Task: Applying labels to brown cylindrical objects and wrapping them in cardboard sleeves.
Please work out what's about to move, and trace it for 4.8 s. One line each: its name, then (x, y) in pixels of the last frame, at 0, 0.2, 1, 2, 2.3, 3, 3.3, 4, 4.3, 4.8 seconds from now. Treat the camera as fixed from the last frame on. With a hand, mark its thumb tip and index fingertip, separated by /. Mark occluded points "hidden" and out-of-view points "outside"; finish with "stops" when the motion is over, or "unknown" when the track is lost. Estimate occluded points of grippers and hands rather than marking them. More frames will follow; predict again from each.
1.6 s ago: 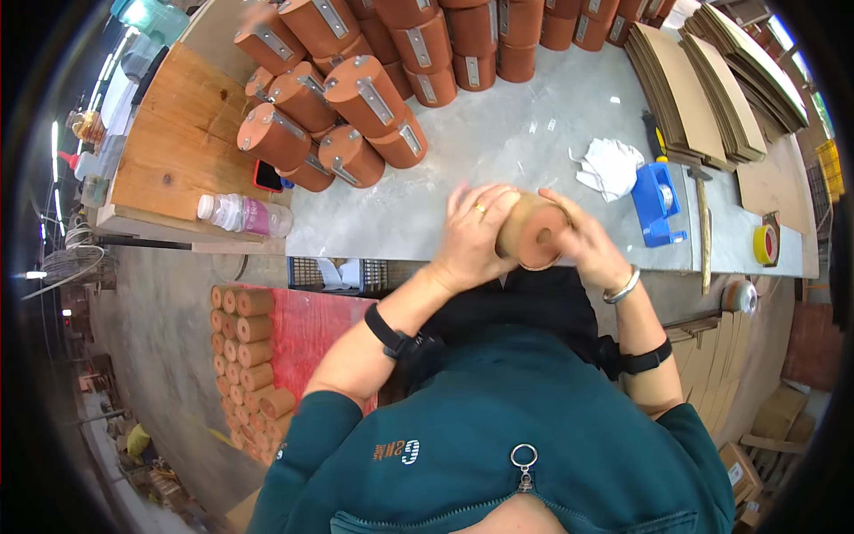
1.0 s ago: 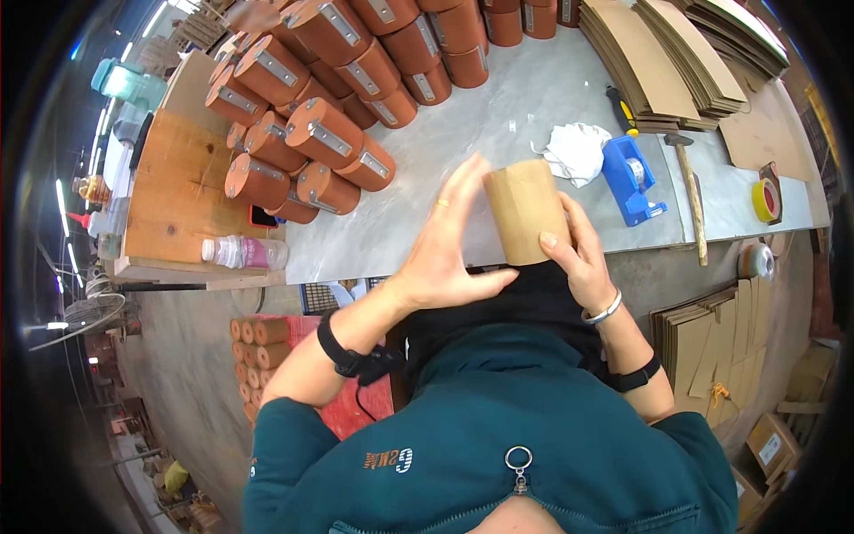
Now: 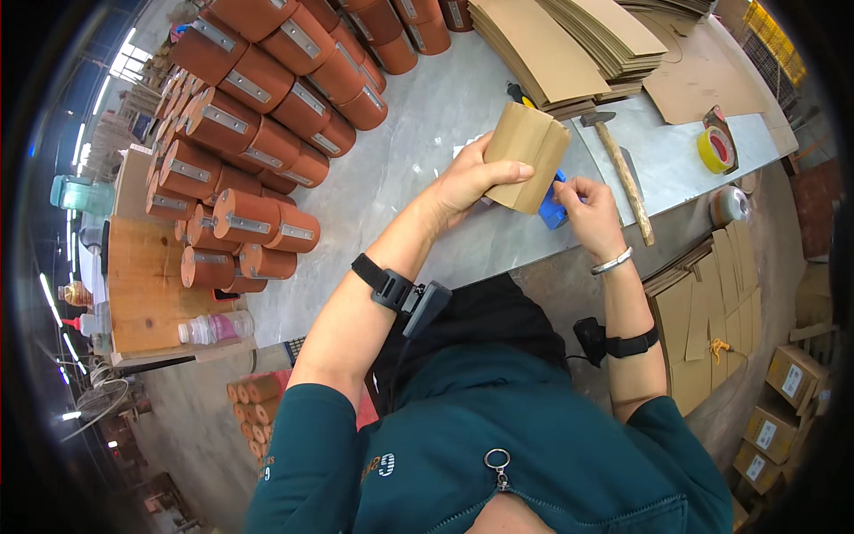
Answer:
brown cylinder in cardboard sleeve: (526, 158) (526, 159) (526, 169) (418, 265) (323, 327) (310, 418) (314, 441) (301, 451) stops
left hand: (531, 170)/(528, 141) (534, 171)/(531, 142) (539, 192)/(530, 143) (439, 267)/(451, 191) (364, 326)/(362, 246) (310, 416)/(321, 393) (314, 449)/(314, 433) (305, 437)/(309, 426) (290, 330)/(264, 312) (273, 206)/(229, 210)
right hand: (555, 185)/(555, 199) (573, 194)/(574, 207) (551, 198)/(559, 211) (450, 261)/(474, 181) (381, 329)/(388, 225) (376, 319)/(357, 307) (411, 287)/(401, 273) (434, 221)/(422, 199) (484, 199)/(481, 167) (469, 179)/(471, 160)

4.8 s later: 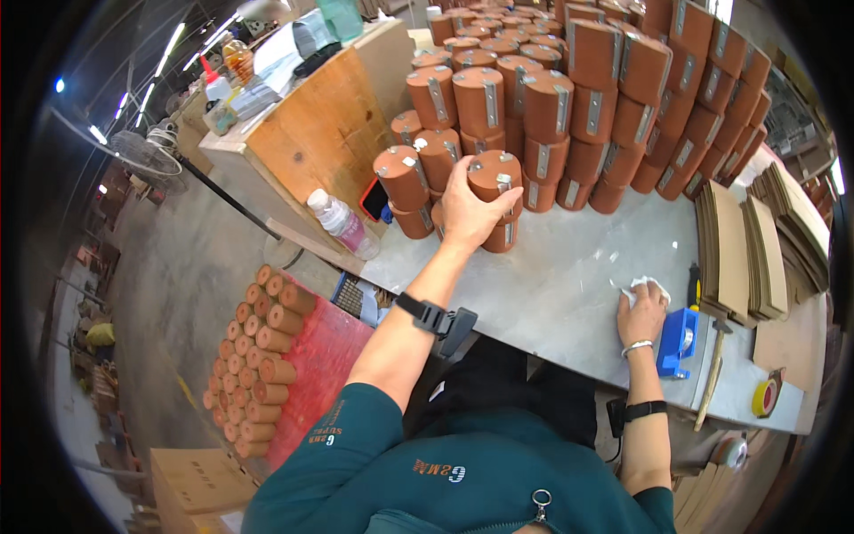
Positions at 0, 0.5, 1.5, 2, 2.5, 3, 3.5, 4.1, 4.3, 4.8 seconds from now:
brown cylinder with metal strips: (495, 184) (542, 303) (546, 300) (544, 300) (544, 299) (542, 298) (534, 293) (526, 300) (526, 301) (537, 310)
white cloth: (647, 290) (619, 293) (557, 336) (547, 341) (546, 348) (539, 355) (579, 339) (514, 347) (579, 354) (634, 340)
left hand: (517, 194)/(472, 156) (550, 331)/(539, 275) (552, 327)/(543, 265) (546, 327)/(536, 274) (552, 326)/(535, 275) (548, 326)/(530, 262) (547, 295)/(540, 266) (501, 265)/(546, 287) (494, 265)/(545, 279) (501, 264)/(565, 286)
right hand: (624, 299)/(635, 288) (610, 296)/(622, 279) (553, 340)/(560, 301) (546, 352)/(564, 293) (546, 357)/(564, 293) (540, 363)/(556, 305) (575, 349)/(579, 337) (507, 366)/(505, 355) (581, 359)/(580, 347) (571, 342)/(597, 310)

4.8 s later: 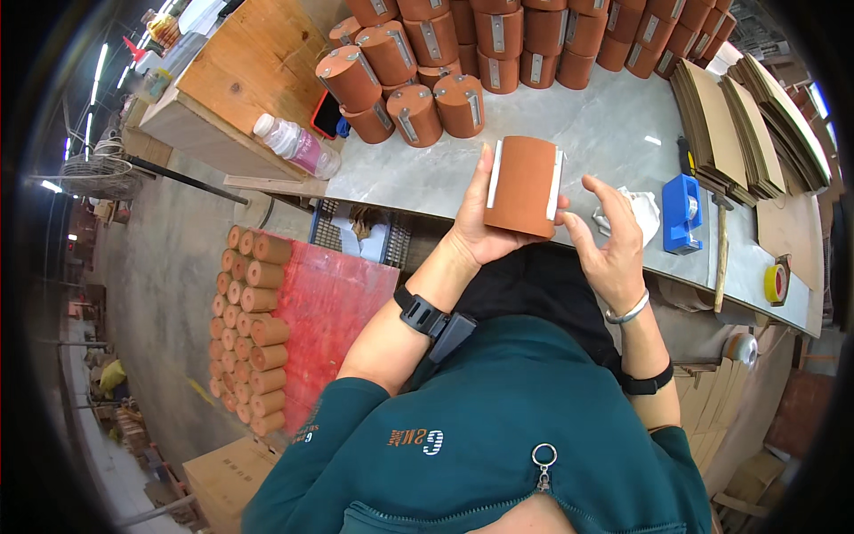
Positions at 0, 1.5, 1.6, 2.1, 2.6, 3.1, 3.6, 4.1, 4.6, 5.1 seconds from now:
brown cylinder with metal strips: (524, 186) (550, 181) (553, 180) (545, 181) (542, 169) (566, 165) (563, 160) (569, 156) stops
left hand: (473, 143)/(550, 161) (518, 167)/(537, 166) (517, 168)/(534, 167) (517, 162)/(548, 169) (515, 162)/(533, 156) (507, 162)/(503, 141) (461, 152)/(455, 158) (216, 22)/(196, 22) (229, 15)/(208, 29) outside/(227, 5)
right hand: (571, 218)/(592, 180) (566, 201)/(569, 182) (573, 202)/(570, 183) (581, 196)/(571, 181) (552, 191)/(560, 169) (558, 212)/(591, 165) (572, 208)/(604, 162) (604, 222)/(629, 186) (597, 216)/(618, 184) (602, 218)/(625, 186)

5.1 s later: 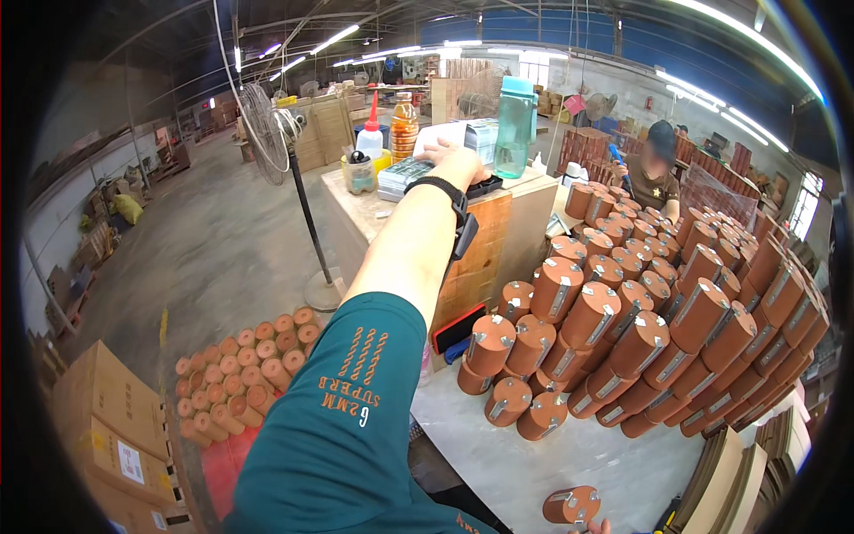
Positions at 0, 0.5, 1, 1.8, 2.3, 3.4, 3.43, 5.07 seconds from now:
sheet of green labels: hidden (444, 101) (509, 512) (561, 492) (544, 483) (578, 459) (576, 452) (624, 470)
single green label: hidden hidden hidden hidden (540, 512) (600, 516) (601, 516) (575, 532)
left hand: (485, 176)/(460, 155) (435, 100)/(428, 91) (518, 479)/(521, 474) (526, 491)/(538, 480) (539, 505)/(546, 500) (550, 475)/(557, 464) (547, 469)/(554, 459) (558, 532)/(580, 528)
right hand: (572, 532)/(607, 519) outside/(619, 528) (553, 518)/(566, 488) (575, 515)/(584, 512) (538, 520)/(550, 519) (602, 525)/(603, 526) (606, 526)/(607, 527) outside

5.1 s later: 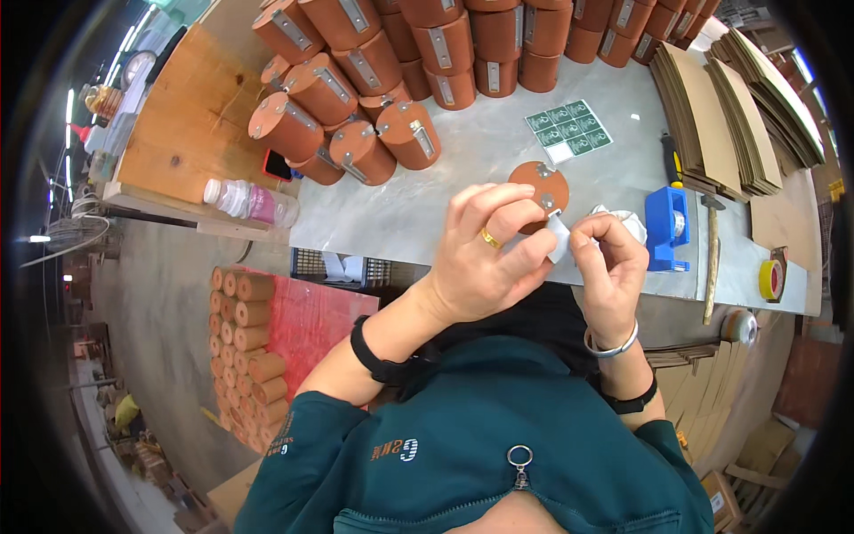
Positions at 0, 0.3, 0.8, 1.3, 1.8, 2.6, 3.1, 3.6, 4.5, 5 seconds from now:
brown cylinder with metal strips: (538, 192) (538, 192) (538, 192) (524, 194) (529, 223) (532, 224) (535, 233) (564, 287) (482, 248) (467, 251)
white cloth: (627, 226) (627, 226) (627, 226) (627, 226) (627, 226) (627, 226) (627, 226) (611, 231) (611, 243) (611, 243)
single green label: (556, 240) (541, 251) (537, 232) (582, 227) (544, 228) (543, 227) (541, 232) (558, 296) (460, 248) (460, 247)
flat cardboard strip: (707, 117) (707, 117) (707, 117) (707, 117) (707, 117) (707, 117) (707, 117) (707, 117) (538, 191) (518, 213)
left hand: (537, 254)/(550, 234) (519, 252)/(525, 245) (530, 247)/(525, 229) (549, 207)/(516, 160) (518, 201)/(536, 187) (531, 214)/(540, 193) (532, 222)/(529, 184) (561, 299)/(569, 234) (460, 250)/(498, 219) (458, 249)/(478, 234)
right hand: (576, 236)/(576, 241) (560, 245)/(561, 248) (548, 227)/(555, 232) (592, 218)/(592, 228) (556, 215)/(556, 227) (551, 217)/(558, 229) (564, 214)/(587, 197) (600, 224)/(612, 226) (549, 285)/(587, 236) (668, 182)/(673, 169)

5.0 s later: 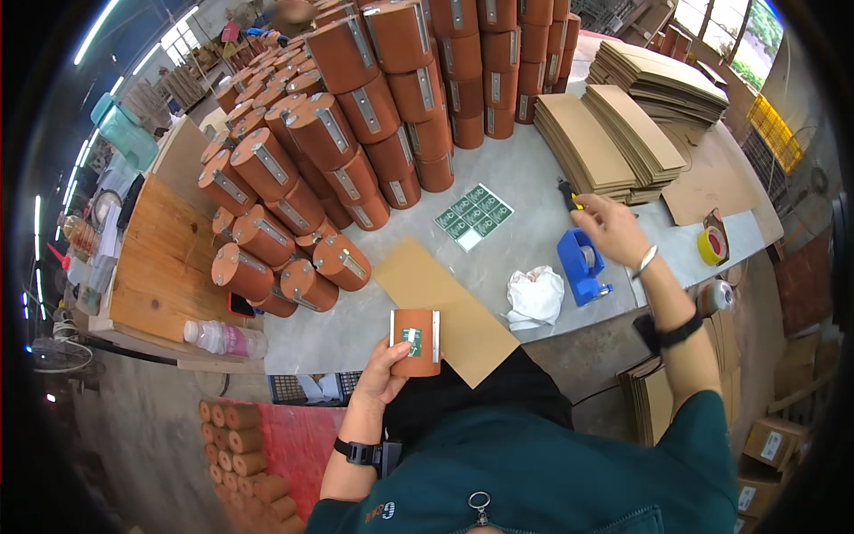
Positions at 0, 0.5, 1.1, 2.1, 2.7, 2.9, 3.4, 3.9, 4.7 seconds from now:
brown cylinder with metal strips: (415, 343) (428, 339) (433, 329) hidden (433, 331) (432, 330) (430, 328) (430, 323) (418, 321)
single green label: (411, 342) (427, 338) (432, 327) hidden (430, 329) (428, 327) (426, 324) (424, 319) (411, 317)
left hand: (408, 343)/(425, 327) (416, 339)/(433, 325) (422, 327)/(443, 314) unknown
right hand: (575, 222)/(578, 208) (575, 210)/(583, 221) (622, 268)/(622, 257) (617, 311)/(623, 301) (600, 311)/(616, 280) (587, 316)/(610, 282) (586, 288)/(611, 275) (595, 288)/(620, 273) (497, 364)/(474, 342)

